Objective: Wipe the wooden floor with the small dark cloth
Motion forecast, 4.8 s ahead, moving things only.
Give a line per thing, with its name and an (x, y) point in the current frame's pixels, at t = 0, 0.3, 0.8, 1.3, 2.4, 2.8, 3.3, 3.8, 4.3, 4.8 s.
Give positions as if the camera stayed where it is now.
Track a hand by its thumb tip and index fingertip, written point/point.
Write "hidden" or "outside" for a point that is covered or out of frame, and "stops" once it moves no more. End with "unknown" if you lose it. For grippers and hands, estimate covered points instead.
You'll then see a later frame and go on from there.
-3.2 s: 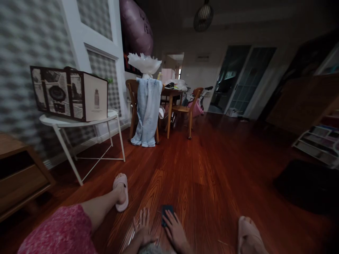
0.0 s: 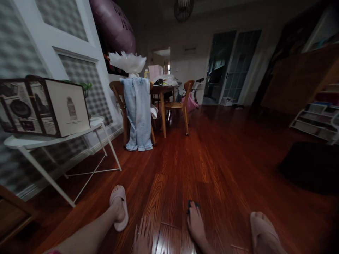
small dark teal cloth: (193, 207) (208, 210) (174, 216) (221, 220) (176, 227) (178, 204) (189, 201) (172, 249) (169, 216) (205, 224)
left hand: (136, 198)/(137, 185) (135, 200)/(137, 186) (150, 241)/(154, 222) (149, 240)/(151, 221) (148, 235)/(149, 218) stops
right hand: (190, 216)/(187, 207) (198, 216)/(200, 204) (168, 225)/(167, 210) (212, 222)/(213, 211) (175, 245)/(167, 229) (171, 211)/(170, 200) (184, 208)/(181, 198) outside (168, 230)/(162, 219) (197, 234)/(196, 218)

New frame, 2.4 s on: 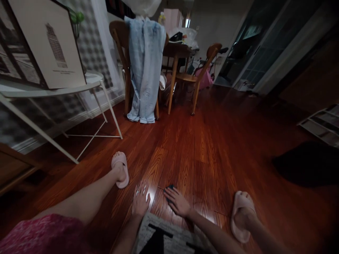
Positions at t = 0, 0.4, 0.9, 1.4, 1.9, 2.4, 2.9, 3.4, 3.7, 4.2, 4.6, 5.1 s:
small dark teal cloth: (172, 191) (175, 174) (186, 174) (166, 205) (166, 182) (197, 193) (175, 179) (165, 182) (164, 198) (168, 171) (172, 185) (156, 191)
right hand: (169, 203)/(164, 192) (168, 179)/(168, 170) (180, 178)/(179, 170) (167, 223)/(158, 213) (164, 192)/(160, 184) (188, 198)/(189, 187) (169, 182)/(169, 172) (159, 187)/(156, 177) (159, 206)/(155, 195) (162, 177)/(160, 168) (169, 191)/(165, 182) (153, 201)/(149, 190)

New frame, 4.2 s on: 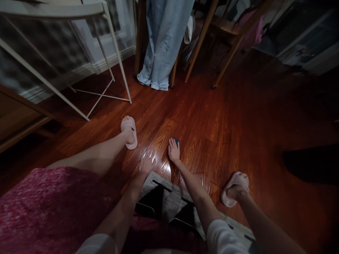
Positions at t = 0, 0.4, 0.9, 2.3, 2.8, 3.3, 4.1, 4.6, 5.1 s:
small dark teal cloth: (175, 143) (177, 155) (162, 158) (199, 163) (186, 151) (206, 162) (224, 166) (177, 154) (221, 160)
left hand: (154, 159)/(155, 149) (154, 159)/(155, 149) (154, 159)/(155, 150) (153, 157)/(156, 149) (152, 157)/(155, 149) (152, 157)/(156, 149) (153, 161)/(159, 151) (153, 160)/(158, 150) (150, 148)/(156, 139)
right hand: (169, 147)/(168, 139) (174, 160)/(172, 152) (158, 165)/(156, 156) (191, 162)/(193, 155) (181, 157)/(179, 149) (198, 162)/(201, 155) (217, 164)/(219, 159) (170, 158)/(171, 150) (214, 156)/(216, 151)

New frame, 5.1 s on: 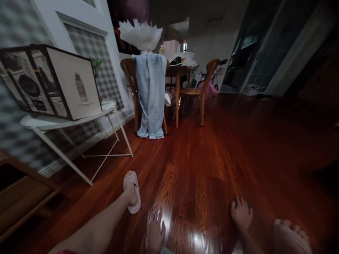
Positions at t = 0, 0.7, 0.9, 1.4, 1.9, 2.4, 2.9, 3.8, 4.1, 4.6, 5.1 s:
small dark teal cloth: (243, 207) (156, 173) (153, 175) (227, 187) (194, 220) (240, 214) (197, 218) (182, 219) (249, 222) (177, 216) (243, 210)
left hand: (154, 207)/(159, 193) (142, 185)/(145, 175) (146, 195)/(149, 184) (159, 221)/(161, 206) stops
right hand: (232, 202)/(232, 194) (151, 179)/(150, 173) (150, 182)/(147, 176) (220, 188)/(219, 181) (188, 229)/(189, 218) (230, 215)/(228, 203) (193, 230)/(187, 215) (180, 232)/(173, 218) (239, 222)/(236, 208) (173, 228)/(168, 213) (234, 210)/(233, 200)

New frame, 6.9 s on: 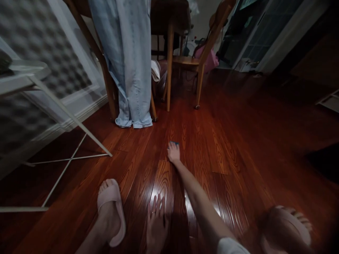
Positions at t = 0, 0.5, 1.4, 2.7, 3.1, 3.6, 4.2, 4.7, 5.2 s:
small dark teal cloth: (174, 146) (193, 143) (171, 168) (129, 163) (173, 148) (206, 163) (204, 177) (210, 199) (203, 224)
right hand: (168, 149)/(168, 144) (188, 144)/(188, 140) (165, 176)/(163, 168) (126, 170)/(124, 164) (168, 153)/(167, 147) (198, 165)/(197, 158) (199, 184)/(195, 175) (205, 206)/(205, 197) (198, 238)/(191, 220)

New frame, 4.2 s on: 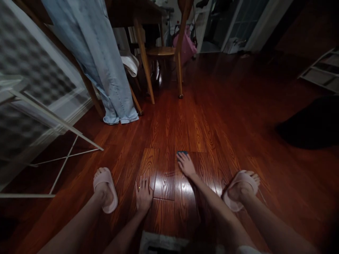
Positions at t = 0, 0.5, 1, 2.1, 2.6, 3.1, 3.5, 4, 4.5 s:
small dark teal cloth: (183, 157) (189, 173) (180, 190) (169, 185) (160, 193) (162, 196) (166, 195) (168, 195) (145, 184)
left hand: (149, 188)/(149, 177) (149, 187)/(148, 176) (147, 197)/(148, 185) (146, 205)/(143, 198) (146, 211)/(147, 196) (145, 211)/(147, 196) (143, 211)/(146, 196) (159, 198)/(160, 184) (148, 187)/(147, 175)
right hand: (180, 163)/(177, 156) (185, 178)/(186, 172) (176, 200)/(171, 189) (163, 191)/(163, 179) (155, 201)/(152, 189) (154, 203)/(153, 191) (170, 192)/(169, 180) (177, 194)/(175, 181) (178, 194)/(176, 182)

